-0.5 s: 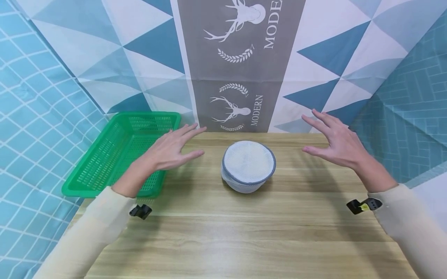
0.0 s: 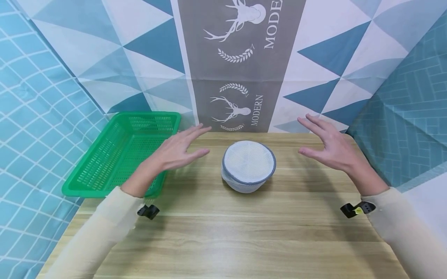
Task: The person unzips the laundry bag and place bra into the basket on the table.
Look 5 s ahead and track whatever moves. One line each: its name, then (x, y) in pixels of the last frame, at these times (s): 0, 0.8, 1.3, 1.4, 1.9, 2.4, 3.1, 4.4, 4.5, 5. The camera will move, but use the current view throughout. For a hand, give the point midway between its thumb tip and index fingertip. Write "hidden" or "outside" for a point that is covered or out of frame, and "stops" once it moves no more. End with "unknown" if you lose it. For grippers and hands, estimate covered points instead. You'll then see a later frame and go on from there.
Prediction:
right hand: (296, 134) (295, 129) (290, 135) (290, 135) (283, 140) (279, 145) (272, 151) (262, 156) stops

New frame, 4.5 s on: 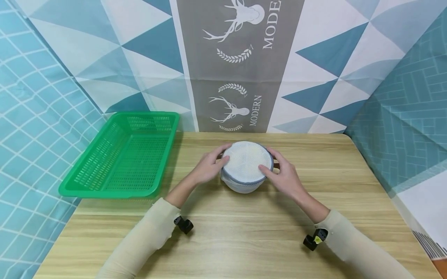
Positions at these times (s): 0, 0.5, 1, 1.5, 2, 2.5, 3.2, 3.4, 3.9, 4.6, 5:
left hand: (226, 150) (227, 151) (224, 155) (223, 151) (226, 151) (224, 154) (223, 152) (222, 150) (224, 155) (221, 159) (219, 155)

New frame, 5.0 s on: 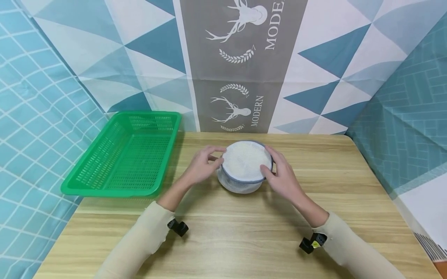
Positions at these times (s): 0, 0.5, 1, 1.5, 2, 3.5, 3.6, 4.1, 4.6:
left hand: (221, 155) (223, 155) (224, 159) (222, 162) (220, 161) (220, 159) (221, 160) (221, 164) (221, 169)
right hand: (261, 156) (258, 163) (259, 160) (258, 158) (257, 163) (256, 162) (253, 165) (252, 167) (256, 166)

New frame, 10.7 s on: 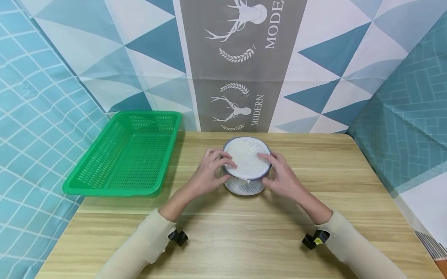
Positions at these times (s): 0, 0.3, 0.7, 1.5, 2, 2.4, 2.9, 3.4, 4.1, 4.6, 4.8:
right hand: (258, 167) (261, 166) (262, 168) (260, 179) (253, 185) (248, 187) (249, 185) (252, 185) (248, 185) stops

